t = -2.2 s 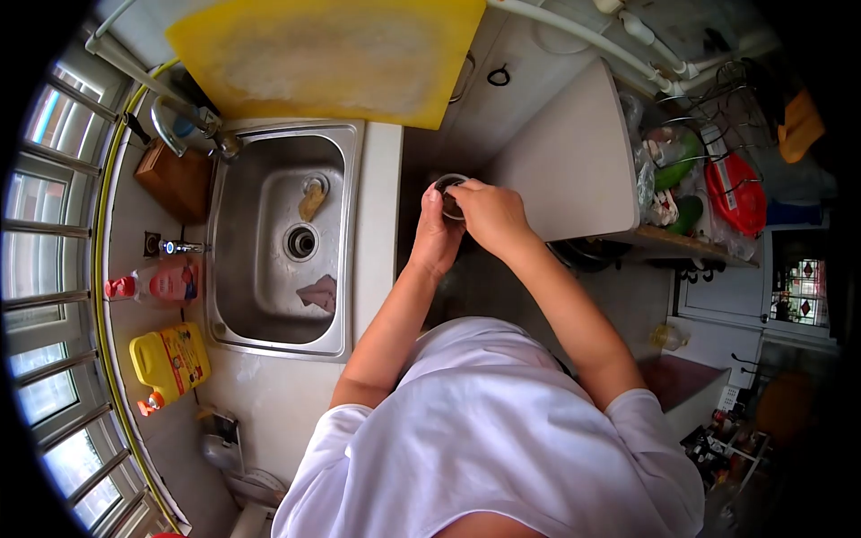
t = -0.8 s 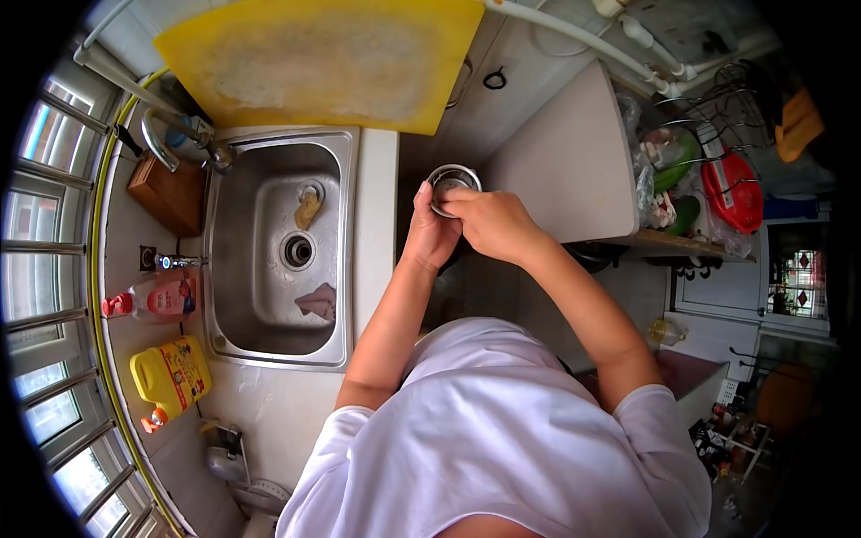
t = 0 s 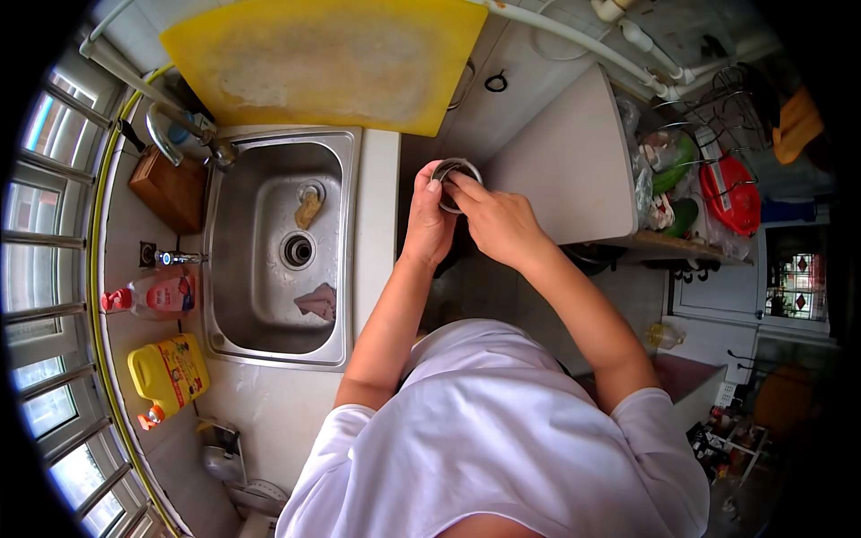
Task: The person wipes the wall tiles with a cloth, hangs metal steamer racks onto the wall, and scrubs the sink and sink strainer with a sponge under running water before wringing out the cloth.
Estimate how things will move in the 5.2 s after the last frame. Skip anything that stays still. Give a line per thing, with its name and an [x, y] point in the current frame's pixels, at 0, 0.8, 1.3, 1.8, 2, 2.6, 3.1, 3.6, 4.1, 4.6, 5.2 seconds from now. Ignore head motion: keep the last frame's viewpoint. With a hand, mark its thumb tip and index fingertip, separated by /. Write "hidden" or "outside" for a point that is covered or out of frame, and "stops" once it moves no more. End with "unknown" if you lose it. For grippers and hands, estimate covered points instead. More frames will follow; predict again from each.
metal sink strainer basket: [456, 184] [458, 192] [451, 185] [452, 183] [450, 183] [453, 182] [453, 183] [437, 183] [431, 186] [440, 190] [450, 193]
left hand: [434, 180]/[447, 164] [442, 182]/[447, 161] [441, 180]/[444, 154] [446, 178]/[446, 153] [448, 178]/[445, 155] [457, 181]/[457, 162] [462, 184]/[461, 169] [434, 175]/[430, 160] [423, 178]/[421, 163] [425, 182]/[429, 164] [443, 189]/[444, 164]
right hand: [474, 212]/[456, 191] [478, 209]/[463, 195] [472, 210]/[454, 194] [477, 197]/[458, 182] [470, 197]/[455, 179] [468, 213]/[460, 201] [459, 207]/[467, 205] [473, 212]/[469, 215] [476, 216]/[476, 212] [477, 213]/[476, 209] [459, 226]/[453, 206]

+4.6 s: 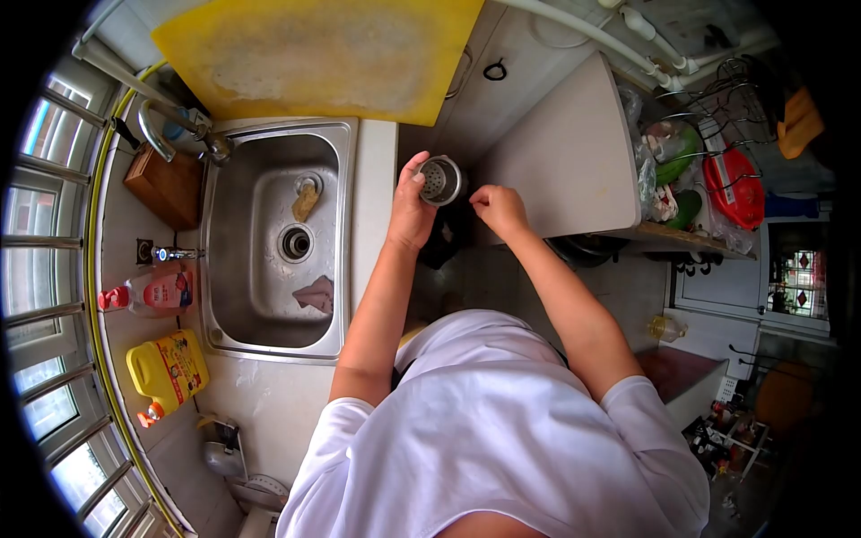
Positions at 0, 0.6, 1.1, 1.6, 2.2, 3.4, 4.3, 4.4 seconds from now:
metal sink strainer basket: [437, 180] [447, 183] [448, 181] [437, 175] [420, 181] [436, 187] [443, 176] [447, 179]
left hand: [421, 172]/[426, 154] [440, 179]/[441, 154] [437, 175]/[440, 154] [423, 168]/[425, 149] [397, 176]/[411, 148] [419, 181]/[432, 153] [420, 170]/[431, 153] [422, 168]/[439, 155]
right hand: [476, 203]/[475, 199] [457, 216]/[451, 197] [453, 207]/[444, 201] [463, 198]/[457, 200] [460, 211]/[459, 204] [441, 224]/[432, 205] [461, 191]/[470, 182] [458, 187]/[463, 177]

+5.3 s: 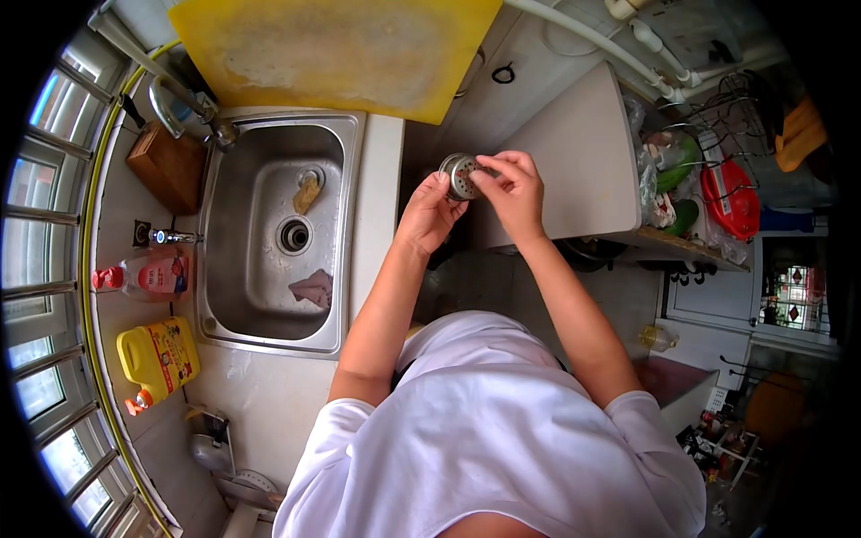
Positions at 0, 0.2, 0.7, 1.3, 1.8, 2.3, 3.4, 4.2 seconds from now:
metal sink strainer basket: [460, 176] [457, 169] [457, 174] [453, 174] [350, 219] [268, 287] [256, 241] [248, 250]
yellow-brown sponge: [307, 195] [307, 195] [307, 195] [307, 195] [307, 195] [307, 195] [309, 204] [255, 242]
left hand: [446, 172]/[451, 177] [450, 174]/[446, 179] [450, 176]/[445, 182] [435, 174]/[438, 175] [335, 231]/[334, 230] [258, 301]/[262, 298] [247, 253]/[251, 251] [244, 257]/[243, 248]
right hand: [477, 173]/[481, 160] [463, 175]/[470, 162] [474, 163]/[479, 162] [473, 171]/[478, 172] [454, 189]/[455, 189] [267, 221]/[259, 207] [294, 206]/[283, 203] [243, 251]/[236, 255]

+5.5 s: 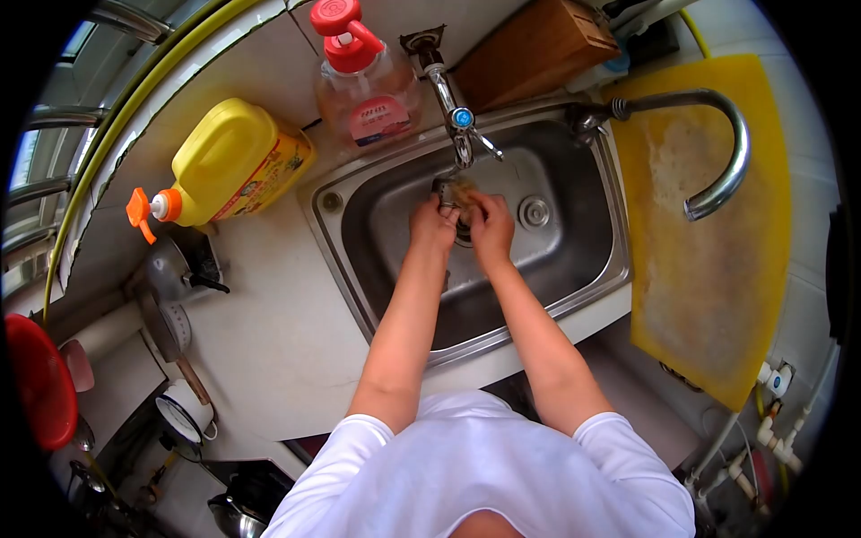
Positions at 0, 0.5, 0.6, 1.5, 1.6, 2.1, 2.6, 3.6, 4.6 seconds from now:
metal sink strainer basket: [447, 192] [444, 190] [445, 190] [452, 185] [451, 185] [449, 188] [448, 191] [461, 211] [459, 201]
yellow-brown sponge: [464, 198] [466, 200] [466, 196] [463, 193] [473, 199] [468, 173] [481, 190] [476, 177] [463, 185]
left hand: [435, 196]/[441, 189] [428, 198]/[438, 192] [436, 199]/[445, 194] [440, 183]/[445, 181] [438, 182]/[444, 180] [467, 189]/[469, 194] [423, 191]/[437, 181] [436, 187]/[447, 184] [433, 184]/[452, 184]
right hand: [474, 208]/[471, 193] [470, 202]/[479, 186] [462, 203]/[473, 187] [478, 200]/[477, 186] [480, 202]/[478, 188] [475, 177]/[475, 170] [484, 180]/[480, 171] [472, 181]/[470, 177] [470, 181]/[467, 179]

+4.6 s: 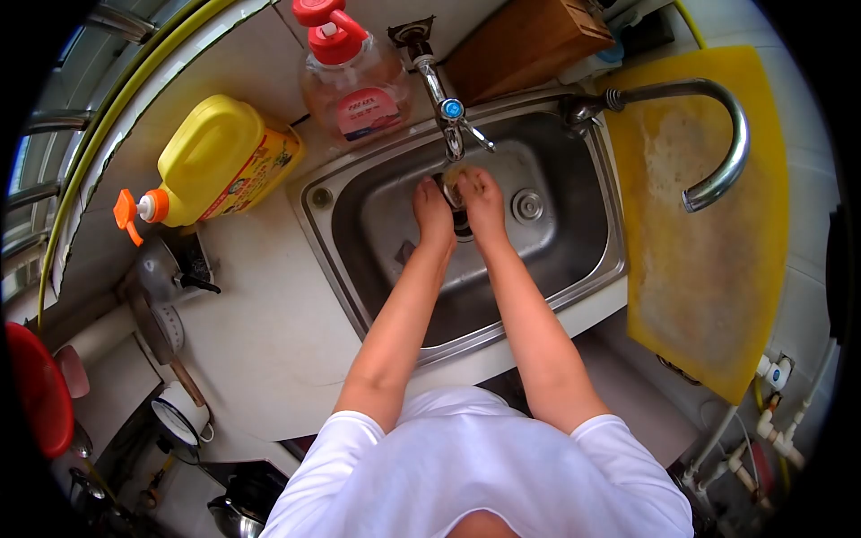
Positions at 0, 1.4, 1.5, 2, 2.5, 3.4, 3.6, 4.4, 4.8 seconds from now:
metal sink strainer basket: [451, 195] [446, 184] [445, 187] [452, 195] [449, 185] [448, 199] [433, 193] [432, 193] [418, 188]
yellow-brown sponge: [455, 179] [477, 192] [482, 185] hidden hidden [455, 228] [471, 206] hidden hidden
left hand: [424, 178]/[444, 178] [467, 197]/[426, 165] [458, 200]/[426, 166] [462, 207]/[454, 175] [467, 198]/[452, 164] [446, 210]/[452, 177] [424, 209]/[431, 174] [438, 212]/[427, 169] [426, 203]/[410, 164]
right hand: [462, 174]/[459, 173] [481, 181]/[474, 175] [484, 178]/[483, 166] [458, 202]/[453, 195] [446, 183]/[443, 179] [450, 215]/[445, 208] [474, 202]/[473, 193] [450, 220]/[448, 215] [469, 227]/[467, 224]

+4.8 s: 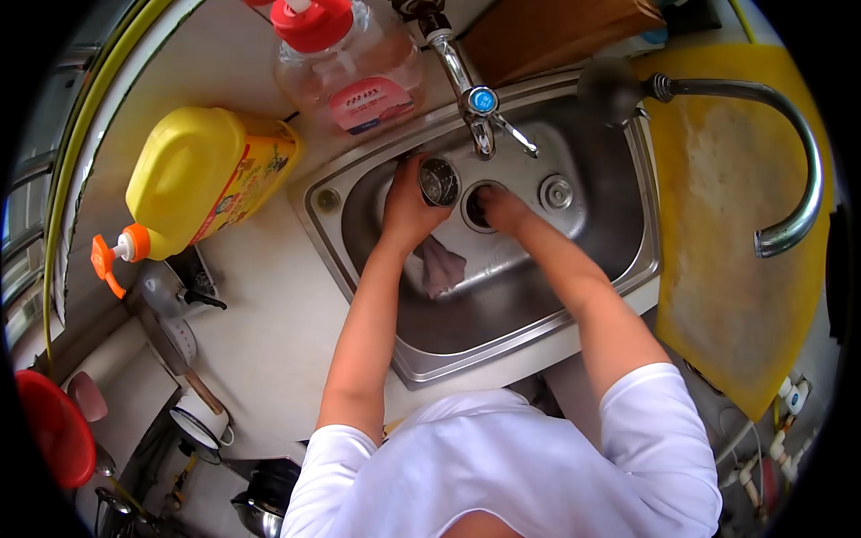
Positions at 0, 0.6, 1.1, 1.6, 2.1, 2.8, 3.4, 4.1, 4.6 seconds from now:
metal sink strainer basket: [437, 182] [448, 186] [476, 210] [464, 180] [465, 200] [452, 194] [487, 207] stops
yellow-brown sponge: hidden [480, 198] [477, 195] [484, 176] [455, 178] [529, 198] [531, 212] stops
left hand: [448, 199]/[428, 154] [470, 211]/[447, 164] [484, 240]/[476, 194] [480, 203]/[454, 158] [490, 225]/[481, 179] [463, 210]/[441, 176] [480, 233]/[477, 198] [470, 206]/[466, 201] [474, 219]/[482, 200]
right hand: [493, 215]/[491, 211] [478, 200]/[481, 186] [483, 194]/[480, 183] [496, 180]/[496, 172] [466, 189]/[462, 173] [531, 195]/[530, 184] [537, 211]/[539, 200] stops

